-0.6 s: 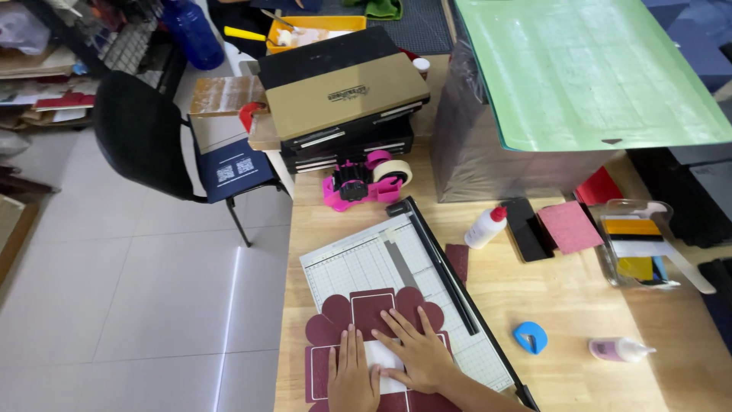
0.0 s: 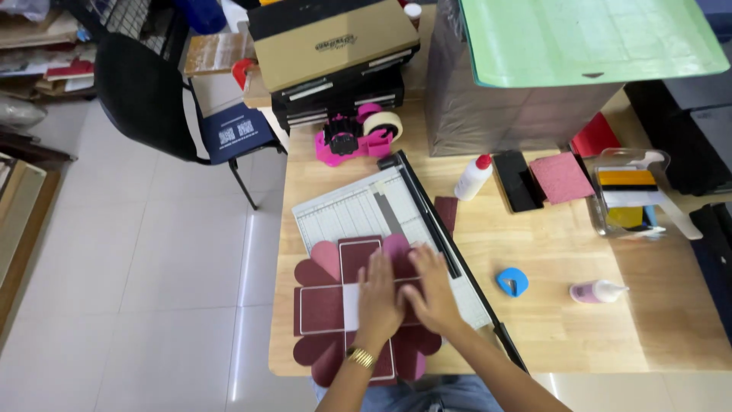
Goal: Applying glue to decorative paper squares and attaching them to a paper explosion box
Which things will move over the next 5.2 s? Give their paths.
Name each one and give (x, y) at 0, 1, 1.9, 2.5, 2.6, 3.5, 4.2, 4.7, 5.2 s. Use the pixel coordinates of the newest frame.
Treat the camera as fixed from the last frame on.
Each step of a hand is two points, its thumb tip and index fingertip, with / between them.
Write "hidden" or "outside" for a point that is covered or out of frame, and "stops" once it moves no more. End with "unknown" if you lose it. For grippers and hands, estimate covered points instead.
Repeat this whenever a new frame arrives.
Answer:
pink and maroon folded paper square: (560, 177) (560, 177) (560, 177) (558, 172) (559, 171) (364, 311) (369, 310) (365, 305) (358, 314)
small open maroon paper box: hidden (537, 184) (537, 184) (537, 184) (537, 184) (537, 184) (537, 184) (537, 184) (560, 177)
left hand: (404, 283)/(385, 252) (429, 280)/(410, 250) (316, 310)/(310, 310) (314, 338)/(318, 329) (310, 344)/(312, 333) (325, 323)/(317, 297) (367, 330)/(358, 295) (366, 327)/(340, 287) (283, 366)/(267, 358)
right hand: (405, 285)/(408, 252) (460, 312)/(464, 284) (450, 295)/(450, 282) (558, 189)/(552, 195) (557, 185)/(552, 194) (389, 330)/(393, 323) (390, 327)/(391, 283) (402, 304)/(408, 258) (543, 192)/(546, 188)

